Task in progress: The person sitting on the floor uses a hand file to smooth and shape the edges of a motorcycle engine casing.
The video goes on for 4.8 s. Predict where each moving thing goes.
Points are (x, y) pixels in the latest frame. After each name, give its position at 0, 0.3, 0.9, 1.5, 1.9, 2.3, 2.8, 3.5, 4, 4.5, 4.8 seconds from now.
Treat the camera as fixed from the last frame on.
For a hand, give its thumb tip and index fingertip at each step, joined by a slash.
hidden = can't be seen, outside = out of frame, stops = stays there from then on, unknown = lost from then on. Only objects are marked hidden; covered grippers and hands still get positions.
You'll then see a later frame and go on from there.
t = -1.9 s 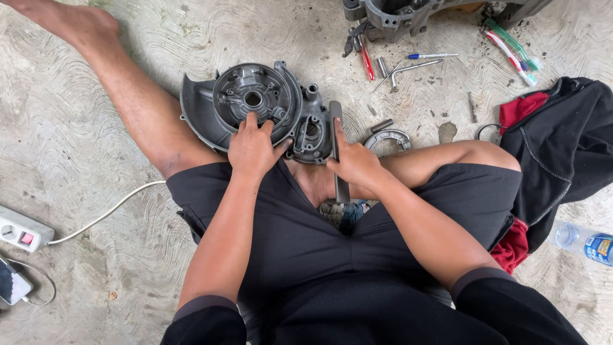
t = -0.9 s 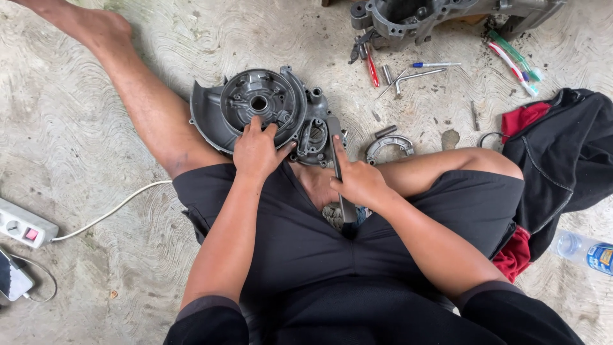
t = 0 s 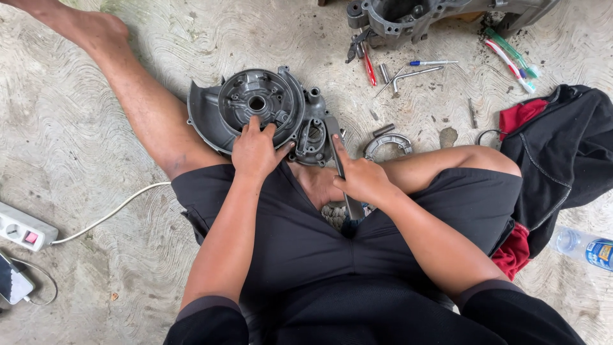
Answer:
flat metal hand file: (343, 168) (342, 157) (344, 169) (343, 154) (345, 167) (342, 173) (343, 168) (340, 159) (341, 168) (342, 173) (339, 160)
right hand: (338, 179)/(337, 137) (337, 168)/(337, 129) (341, 178)/(339, 138) (339, 164)/(341, 125) (341, 177)/(341, 136) (336, 186)/(337, 145) (338, 178)/(338, 137) (333, 170)/(336, 128) (335, 176)/(338, 136) (335, 182)/(341, 143) (331, 170)/(339, 129)

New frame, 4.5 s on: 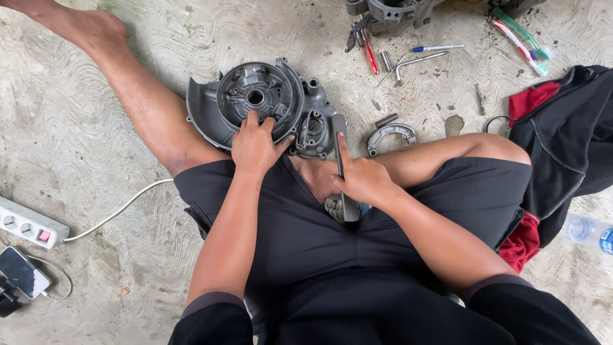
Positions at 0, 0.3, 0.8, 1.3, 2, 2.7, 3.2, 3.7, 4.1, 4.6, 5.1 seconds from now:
flat metal hand file: (345, 168) (341, 154) (342, 169) (341, 173) (339, 149) (339, 156) (339, 148) (337, 166) (337, 167) (339, 148) (338, 164)
right hand: (338, 177)/(343, 136) (333, 164)/(341, 123) (335, 180)/(338, 136) (334, 184)/(337, 140) (329, 158)/(339, 118) (331, 167)/(339, 125) (331, 159)/(338, 117) (332, 177)/(336, 135) (328, 181)/(338, 136) (330, 159)/(341, 117) (330, 175)/(337, 132)

